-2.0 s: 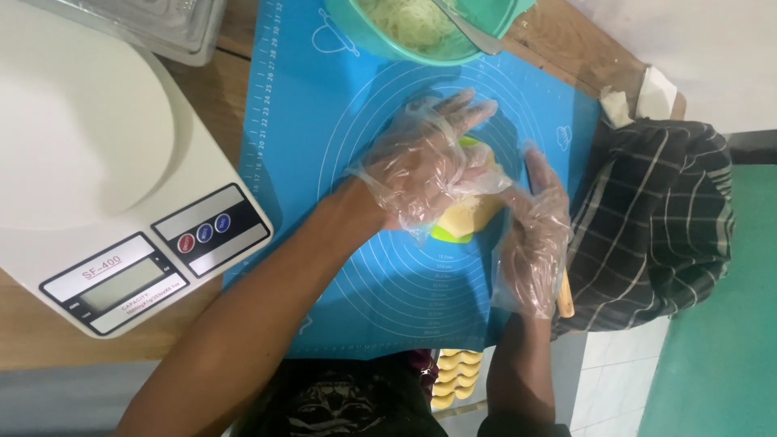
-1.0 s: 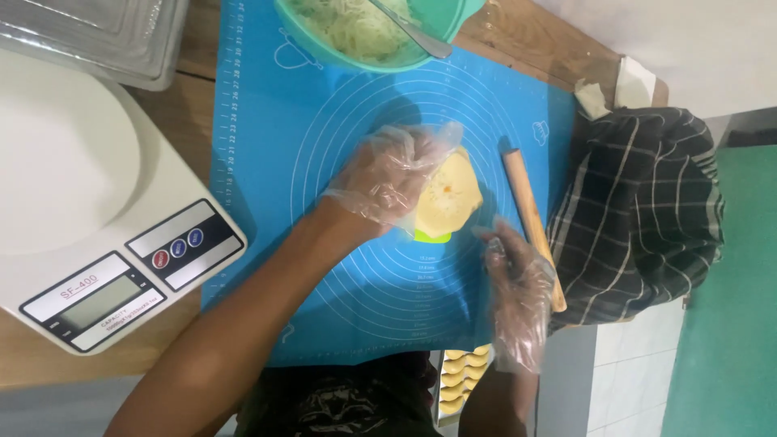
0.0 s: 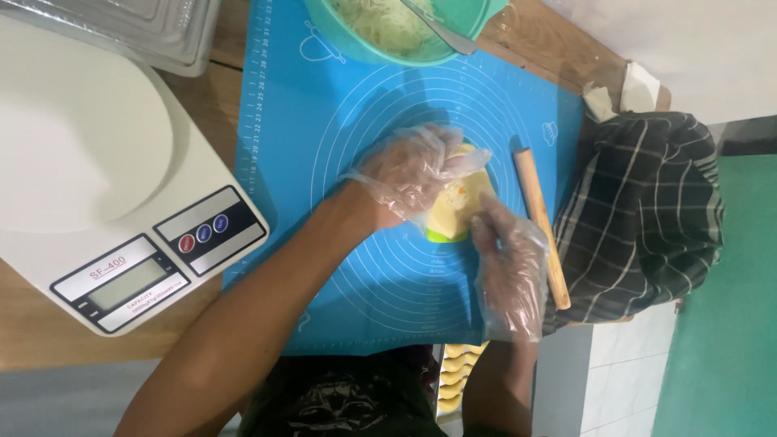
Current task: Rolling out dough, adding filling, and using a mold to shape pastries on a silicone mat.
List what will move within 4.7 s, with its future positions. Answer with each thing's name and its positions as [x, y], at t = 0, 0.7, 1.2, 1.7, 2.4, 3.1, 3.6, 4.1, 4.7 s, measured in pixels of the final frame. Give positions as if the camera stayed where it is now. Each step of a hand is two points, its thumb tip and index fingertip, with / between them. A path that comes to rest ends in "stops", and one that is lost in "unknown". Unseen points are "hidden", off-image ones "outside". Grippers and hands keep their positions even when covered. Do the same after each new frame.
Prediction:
lime green pastry mold: [449, 214] [449, 214] [449, 214] [449, 214] [449, 214] [454, 225] [461, 235] [483, 225] [481, 233]
filled pastry dough: [459, 197] [460, 196] [460, 203] [461, 200] [459, 199] [456, 210] [462, 226] [480, 214] [480, 223]
left hand: [461, 142]/[445, 121] [452, 138]/[440, 121] [448, 145]/[438, 129] [444, 149]/[435, 132] [440, 156]/[433, 140] [441, 171]/[435, 154] [460, 197]/[458, 181] [479, 171]/[463, 164] [495, 201]/[490, 196]
right hand: [478, 220]/[478, 195] [493, 218]/[498, 189] [494, 212]/[497, 189] [501, 219]/[500, 198] [495, 219]/[495, 196] [494, 243]/[499, 226] [496, 254]/[499, 226] [518, 240]/[519, 219] [510, 235]/[523, 208]

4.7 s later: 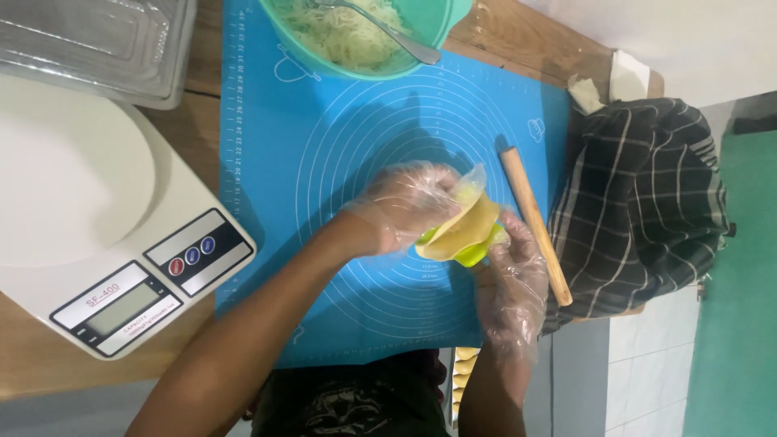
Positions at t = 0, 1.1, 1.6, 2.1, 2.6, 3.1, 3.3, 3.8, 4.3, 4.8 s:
lime green pastry mold: [464, 235] [501, 191] [502, 205] [498, 207] [500, 226] [504, 224] [497, 213] [508, 205] [507, 207] [504, 226]
filled pastry dough: [463, 226] [503, 186] [504, 170] [489, 202] [492, 227] [494, 227] [486, 217] [499, 206] [502, 212] [495, 227]
left hand: [474, 203]/[472, 197] [487, 230]/[507, 181] [493, 213]/[474, 158] [497, 233]/[498, 196] [499, 241]/[479, 228] [489, 242]/[477, 229] [496, 231]/[480, 211] [501, 235]/[481, 201] [501, 224]/[486, 213] [484, 235]/[489, 224]
right hand: [492, 235]/[505, 207] [462, 220]/[537, 189] [501, 206]/[555, 177] [542, 266]/[545, 197] [522, 191]/[492, 196] [531, 177]/[493, 194] [538, 170]/[498, 190] [571, 190]/[524, 188] [560, 198]/[525, 191] [569, 191]/[496, 196]

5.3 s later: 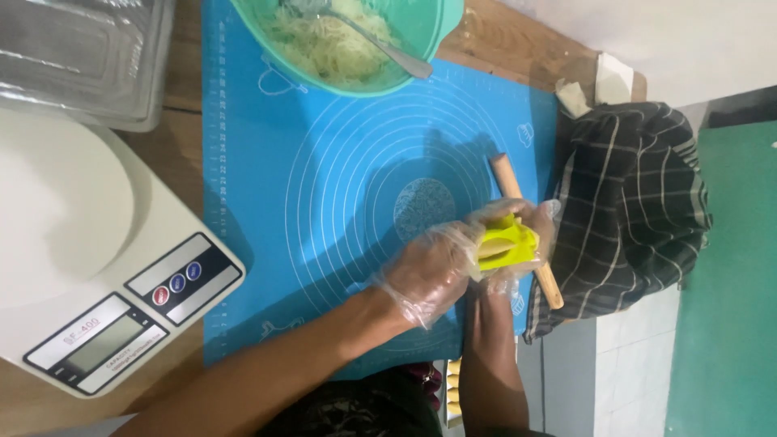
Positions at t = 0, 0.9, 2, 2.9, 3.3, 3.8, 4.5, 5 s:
lime green pastry mold: [504, 243] [472, 215] [449, 161] [474, 190] [481, 220] [487, 225] [469, 188] [467, 191]
filled pastry dough: [495, 248] [466, 212] hidden hidden [472, 223] [478, 227] hidden hidden
strip of dough trimming: hidden hidden [467, 295] [499, 251] hidden hidden hidden hidden
left hand: [482, 248]/[483, 244] [438, 232]/[457, 198] [464, 187]/[449, 156] [464, 200]/[455, 163] [464, 211]/[460, 195] [473, 243]/[452, 215] [477, 231]/[455, 153] [449, 231]/[443, 174]
right hand: [541, 195]/[496, 207] [493, 226]/[509, 211] [520, 265]/[503, 256] [564, 213]/[544, 218] [529, 183]/[477, 194] [513, 174]/[489, 192] [473, 207]/[477, 193] [471, 214]/[481, 198]

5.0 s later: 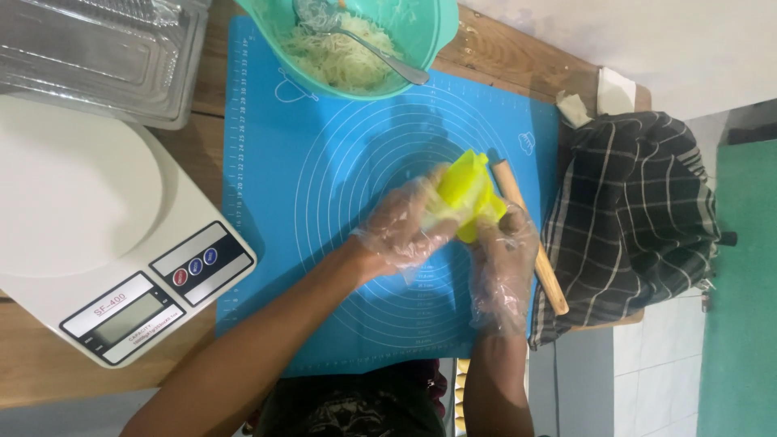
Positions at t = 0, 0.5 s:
lime green pastry mold: [469, 194] [452, 183]
left hand: [453, 233]/[447, 179] [396, 221]/[416, 161]
right hand: [471, 215]/[481, 200] [489, 206]/[496, 180]

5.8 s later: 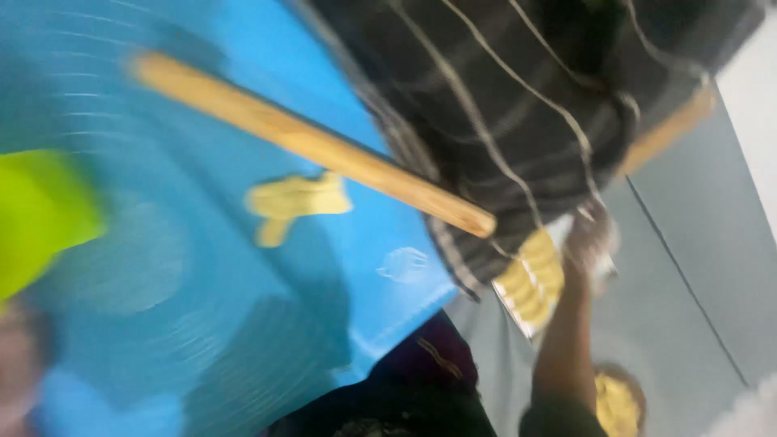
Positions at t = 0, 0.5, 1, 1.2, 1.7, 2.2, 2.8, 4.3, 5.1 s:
strip of dough trimming: [295, 202] [295, 202] [270, 211] [258, 222] [329, 382] [412, 387] [308, 384] hidden hidden
black checkered cloth: [534, 97] [534, 97] [534, 97] [534, 97] [534, 97] [534, 97] outside hidden hidden
right hand: [579, 201]/[589, 205] [650, 304]/[674, 292] [276, 271]/[230, 228] [230, 283]/[181, 263] outside outside outside/[254, 409] unknown

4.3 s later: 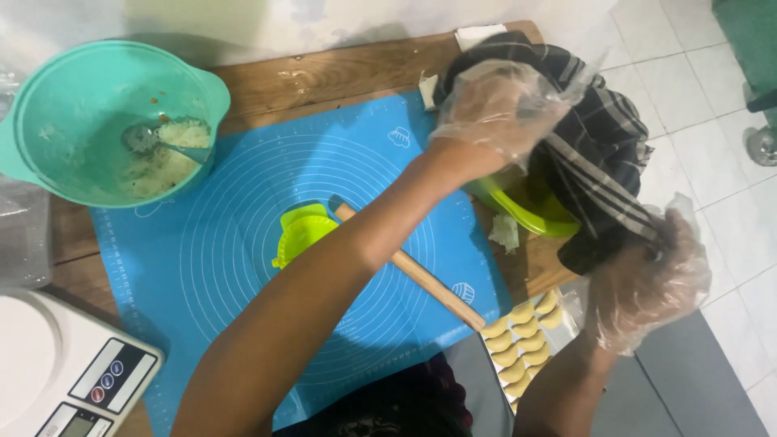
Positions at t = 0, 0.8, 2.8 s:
black checkered cloth: [583, 140] [572, 142] [584, 161]
left hand: [581, 97]/[548, 116] [511, 110]/[489, 124] [549, 88]/[500, 116]
right hand: [674, 234]/[671, 213] [658, 244]/[674, 233] [690, 264]/[691, 264]

